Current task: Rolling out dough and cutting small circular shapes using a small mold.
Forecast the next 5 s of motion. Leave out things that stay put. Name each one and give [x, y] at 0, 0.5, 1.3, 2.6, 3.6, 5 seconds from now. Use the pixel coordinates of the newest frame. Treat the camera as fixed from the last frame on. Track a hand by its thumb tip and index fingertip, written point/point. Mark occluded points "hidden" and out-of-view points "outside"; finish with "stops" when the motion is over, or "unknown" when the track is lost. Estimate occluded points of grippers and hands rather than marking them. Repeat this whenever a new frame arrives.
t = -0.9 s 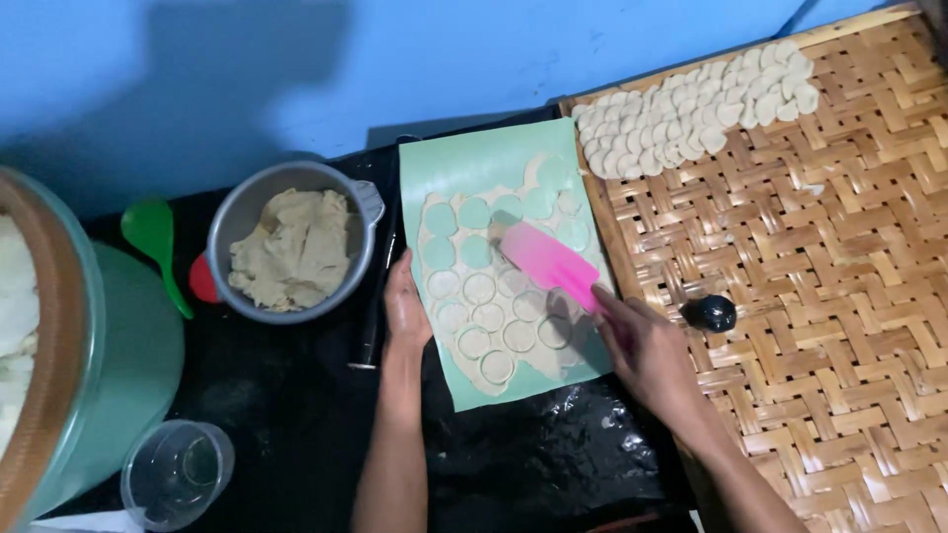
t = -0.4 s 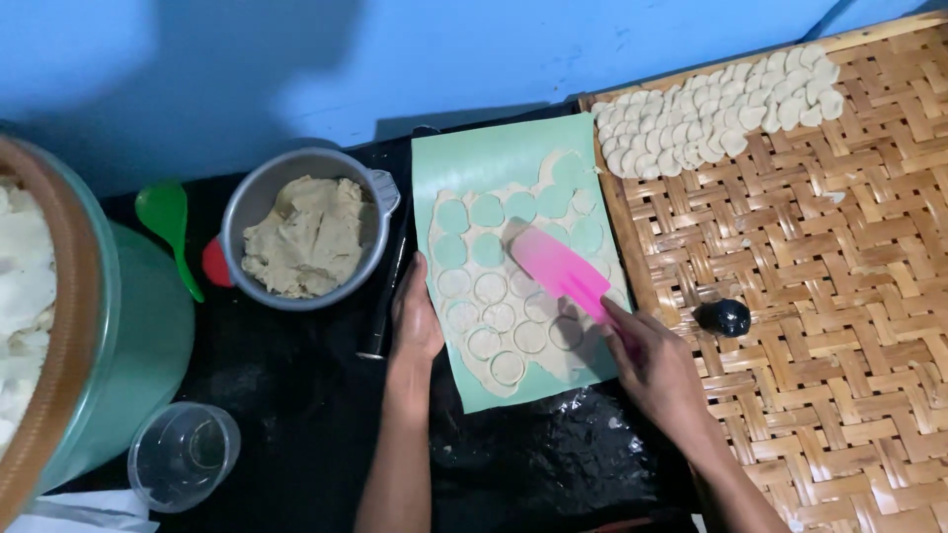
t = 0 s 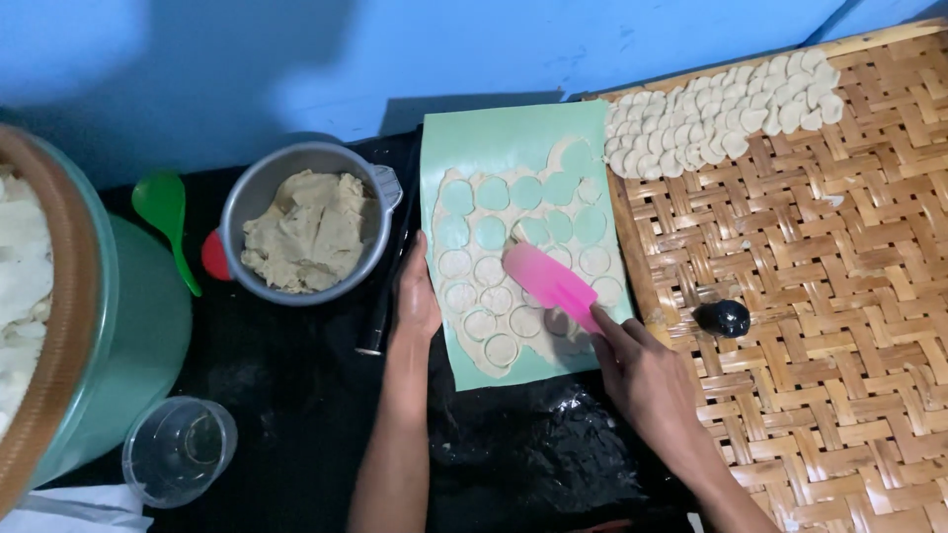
pink spatula: [554, 284] [550, 285] [537, 288] [807, 169] [521, 272] [511, 274]
small dough circle: [489, 271] [489, 271] [495, 264] [811, 126] hidden hidden
right hand: [597, 343]/[594, 307] [591, 341]/[589, 307] [586, 342]/[581, 317] [807, 222]/[822, 207] [563, 329]/[561, 294] [558, 330]/[553, 305]

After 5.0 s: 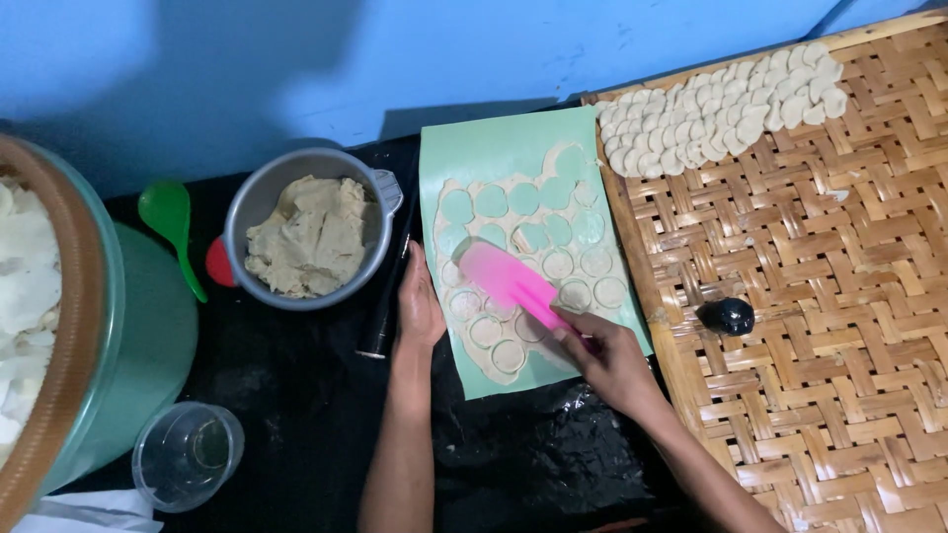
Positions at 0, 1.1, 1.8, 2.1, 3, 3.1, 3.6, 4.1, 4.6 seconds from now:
pink spatula: [511, 281] [504, 289] [717, 186] [819, 160] [830, 167] [811, 164] [612, 240] [647, 247] [625, 264]
green mat with rolled dough: [526, 250] [526, 250] [526, 250] [526, 250] [526, 250] [526, 250] [526, 250] [523, 257] [474, 229]
small dough circle: [455, 272] [460, 268] [695, 146] [804, 121] [810, 112] hidden hidden hidden hidden
left hand: [410, 245]/[447, 225] [412, 244]/[445, 225] [405, 242]/[444, 225] [407, 240]/[446, 223] [409, 238]/[446, 221] [409, 239]/[444, 221] [421, 249]/[455, 232] [428, 279]/[447, 256] [379, 262]/[386, 232]
right hand: [559, 337]/[554, 312] [551, 342]/[544, 317] [738, 263]/[732, 243] [816, 219]/[830, 206] [832, 225]/[847, 206] [818, 226]/[833, 206] [648, 299]/[652, 272] [680, 314]/[687, 292] [657, 322]/[663, 296]

